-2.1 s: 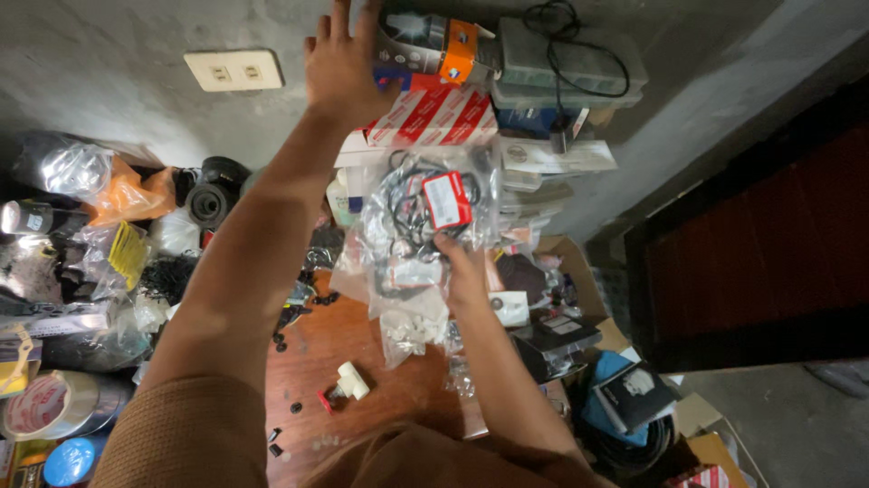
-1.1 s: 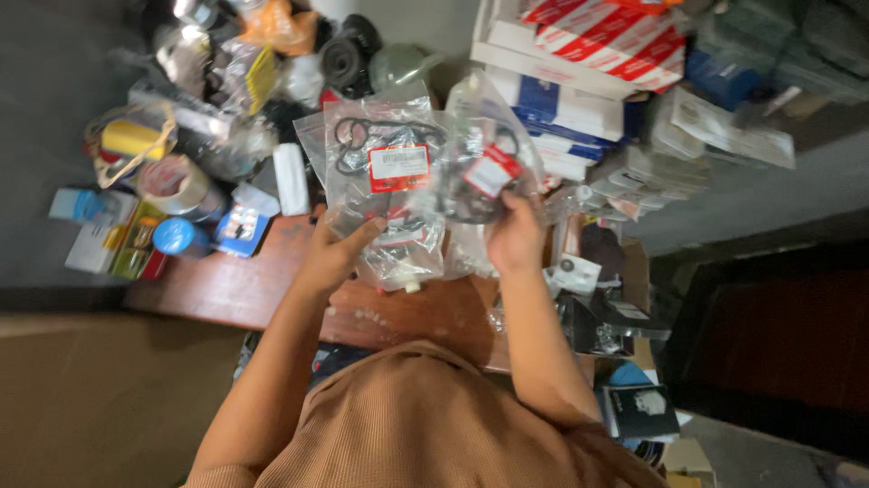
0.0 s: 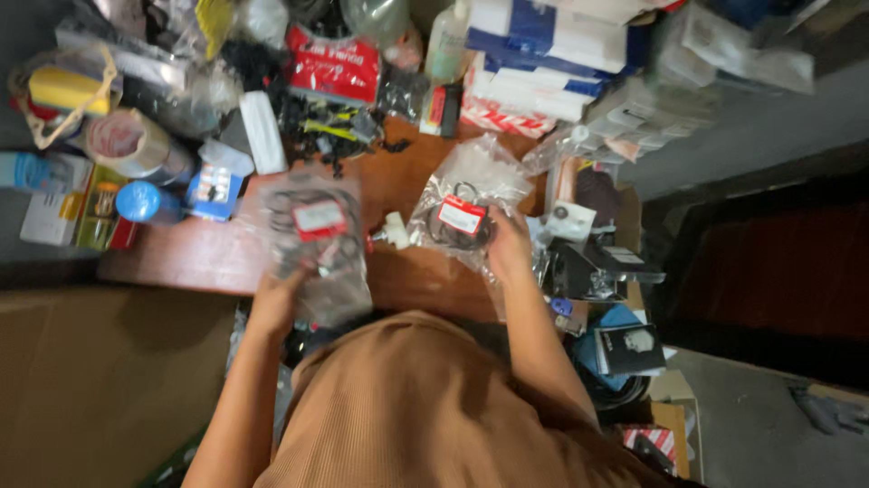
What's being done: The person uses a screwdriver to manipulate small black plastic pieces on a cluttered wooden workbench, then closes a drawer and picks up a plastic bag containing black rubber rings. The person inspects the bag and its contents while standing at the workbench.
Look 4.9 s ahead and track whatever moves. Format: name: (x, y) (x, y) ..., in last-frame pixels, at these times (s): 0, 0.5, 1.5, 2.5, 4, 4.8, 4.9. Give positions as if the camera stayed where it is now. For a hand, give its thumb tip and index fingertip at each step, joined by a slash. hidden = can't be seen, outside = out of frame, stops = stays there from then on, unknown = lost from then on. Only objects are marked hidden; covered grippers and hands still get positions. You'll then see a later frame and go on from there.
clear bag of black rubber rings with red label: (468, 201) (504, 172) (473, 142) (464, 121) (439, 125) (288, 106) (302, 113)
clear bag of black rubber gaskets: (312, 237) (414, 229) (396, 235) (393, 248) (393, 248) (392, 236) (393, 234)
left hand: (311, 269)/(315, 256) (407, 236)/(413, 227) (388, 236)/(357, 196) (412, 156)/(423, 141) (398, 92)/(425, 79) (243, 87)/(276, 77) (245, 95)/(276, 83)
right hand: (495, 207)/(493, 198) (545, 174)/(543, 168) (526, 125)/(515, 127) (570, 30)/(557, 19) (514, 82)/(507, 66) (421, 300)/(386, 270) (422, 301)/(388, 271)

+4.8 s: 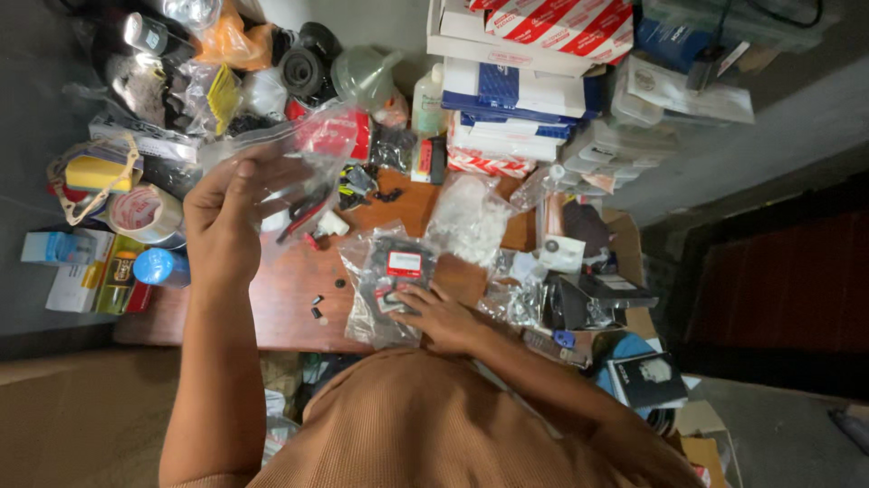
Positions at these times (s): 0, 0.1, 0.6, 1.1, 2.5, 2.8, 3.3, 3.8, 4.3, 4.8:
clear bag of black rubber rings with red label: (288, 176) (300, 180) (316, 190) (358, 178) (467, 176) (453, 180) (453, 189) (442, 189) (442, 188) (431, 204)
clear bag of black rubber gaskets: (391, 282) (393, 279) (398, 250) (481, 195) (475, 176) (459, 181) (458, 191) (447, 191) (447, 190) (435, 205)
left hand: (249, 165)/(276, 153) (251, 170)/(277, 157) (267, 176)/(293, 166) (323, 146)/(354, 140) (443, 164)/(456, 135) (408, 139)/(437, 142) (400, 147)/(433, 148) (375, 150)/(397, 153) (396, 156)/(417, 149) (387, 174)/(399, 170)
right hand: (423, 342)/(388, 315) (426, 343)/(390, 315) (436, 246)/(432, 240) (538, 135)/(529, 131) (533, 117)/(532, 109) (518, 119)/(524, 106) (517, 130)/(531, 115) (507, 132)/(526, 123) (501, 137)/(520, 132) (482, 151)/(502, 149)

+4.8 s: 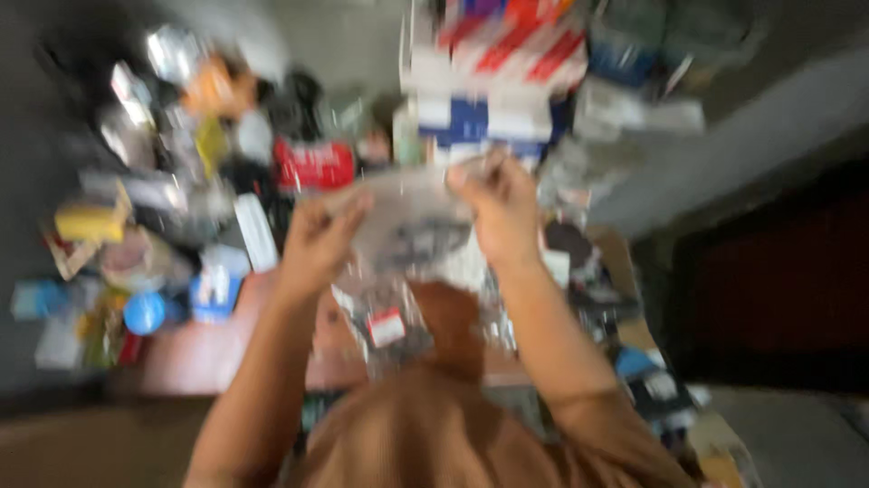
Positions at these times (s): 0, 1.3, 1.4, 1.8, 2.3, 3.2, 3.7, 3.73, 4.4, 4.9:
clear bag of black rubber rings with red label: (410, 228) (281, 214) (281, 214) (299, 241) (338, 232) (339, 201) hidden hidden hidden hidden
clear bag of black rubber gaskets: (411, 228) (283, 205) (283, 207) (299, 235) (337, 225) (334, 187) (339, 183) (338, 183) (373, 206) (370, 195)
clear bag of black rubber gaskets: (384, 323) (401, 253) (399, 233) (436, 177) (407, 168) (395, 188) (393, 196) (393, 196) hidden hidden
left hand: (366, 202)/(377, 198) (224, 187)/(247, 192) (219, 191)/(244, 193) (257, 199)/(279, 203) (304, 198)/(322, 185) (290, 203)/(310, 187) (293, 194)/(326, 210) (297, 195)/(327, 209) (299, 166)/(312, 205) (280, 164)/(315, 176)
right hand: (454, 174)/(473, 172) (439, 242)/(435, 241) (459, 219)/(453, 211) (518, 173)/(501, 156) (472, 199)/(457, 186) (446, 237)/(432, 214) (435, 246)/(430, 223) (435, 249)/(429, 223) (488, 172)/(478, 152) (460, 153)/(466, 147)

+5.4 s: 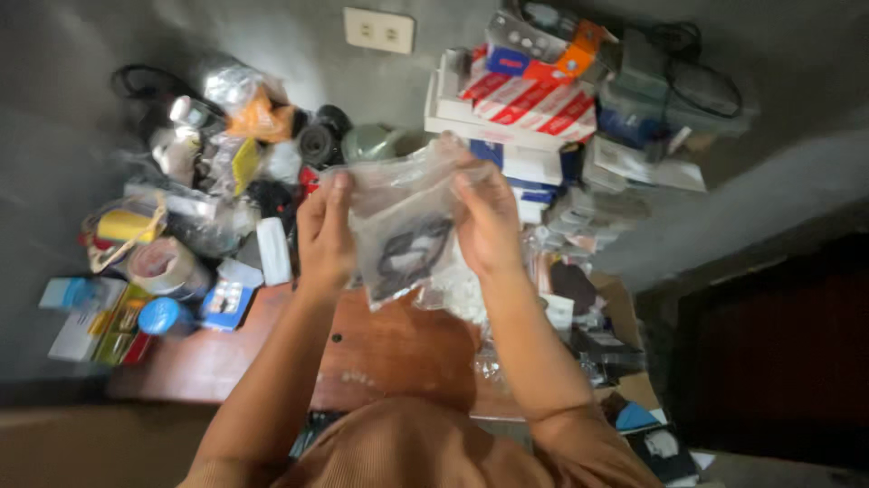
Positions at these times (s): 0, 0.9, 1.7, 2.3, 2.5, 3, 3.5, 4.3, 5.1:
clear bag of black rubber gaskets: (407, 230) (413, 233) (414, 203) (416, 215) (401, 242) (396, 239) (389, 213) (402, 214) (381, 296)
left hand: (340, 182)/(355, 205) (345, 193)/(380, 184) (393, 202)/(394, 173) (390, 284)/(394, 250) (378, 300)/(380, 275) (385, 311)/(382, 286) (372, 288)/(369, 268) (373, 290)/(368, 267) (353, 349)/(337, 311)
right hand: (461, 179)/(461, 167) (464, 165)/(467, 167) (473, 137)/(475, 119) (474, 131)/(476, 108) (449, 165)/(453, 147) (444, 171)/(445, 152) (415, 220)/(421, 187) (451, 216)/(446, 191) (405, 288)/(407, 271)

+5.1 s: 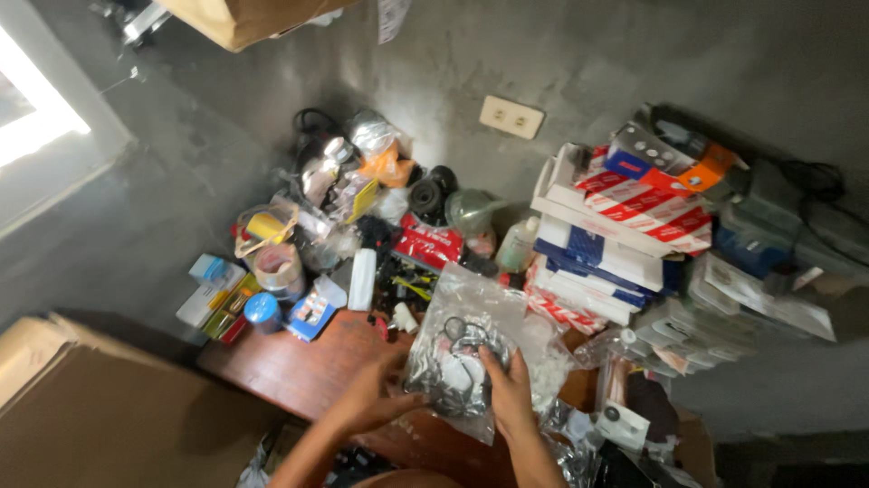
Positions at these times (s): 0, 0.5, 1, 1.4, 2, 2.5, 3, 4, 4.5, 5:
clear bag of black rubber gaskets: (462, 352) (479, 373) (573, 367) (514, 364) (483, 311) (488, 293) (510, 335) (492, 336) (480, 339) (480, 352)
left hand: (428, 395)/(421, 355) (631, 455)/(647, 444) (561, 411)/(601, 397) (491, 364)/(504, 341) (458, 316)/(460, 305) (470, 297)/(469, 290) (482, 278)/(490, 270) (465, 287)/(475, 285) (463, 306)/(470, 289) (468, 306)/(487, 289)
right hand: (484, 352)/(488, 336) (501, 376)/(503, 363) (581, 408)/(607, 379) (517, 364)/(523, 349) (511, 328)/(520, 299) (522, 328)/(540, 287) (539, 346)/(552, 317) (514, 361)/(525, 330) (498, 357)/(502, 329) (495, 361)/(499, 331)

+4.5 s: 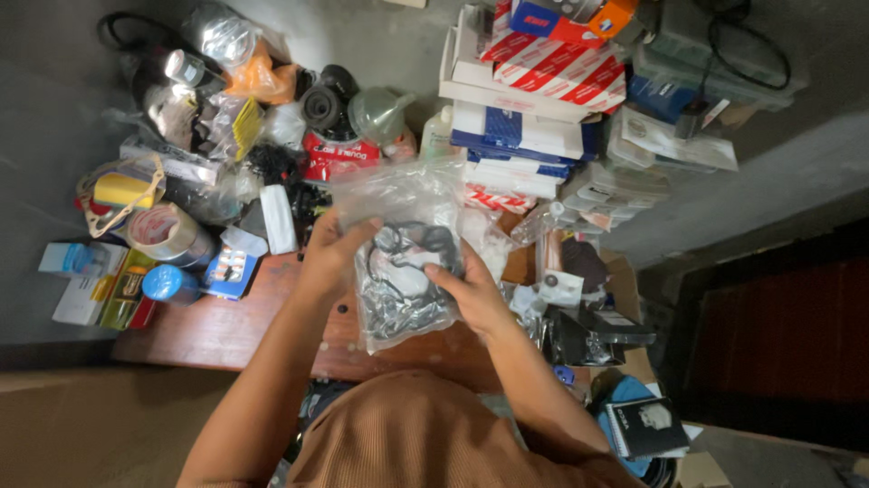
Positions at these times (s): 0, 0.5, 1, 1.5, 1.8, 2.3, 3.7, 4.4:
clear bag of black rubber rings with red label: hidden hidden hidden hidden hidden hidden (521, 211) (462, 248)
clear bag of black rubber gaskets: (403, 255) (403, 270) (423, 285) (409, 233) (421, 229) (424, 255) (366, 244) (315, 195)
left hand: (376, 225)/(379, 203) (374, 226)/(391, 201) (388, 305)/(431, 276) (442, 324)/(429, 228) (425, 275)/(403, 205) (386, 245)/(407, 223) (328, 248)/(356, 226) (292, 219)/(308, 197)
right hand: (427, 269)/(426, 237) (423, 273)/(422, 241) (444, 267)/(445, 232) (449, 233)/(451, 199) (464, 227)/(441, 205) (479, 217)/(470, 197) (593, 208)/(538, 183) (482, 242)/(474, 224)

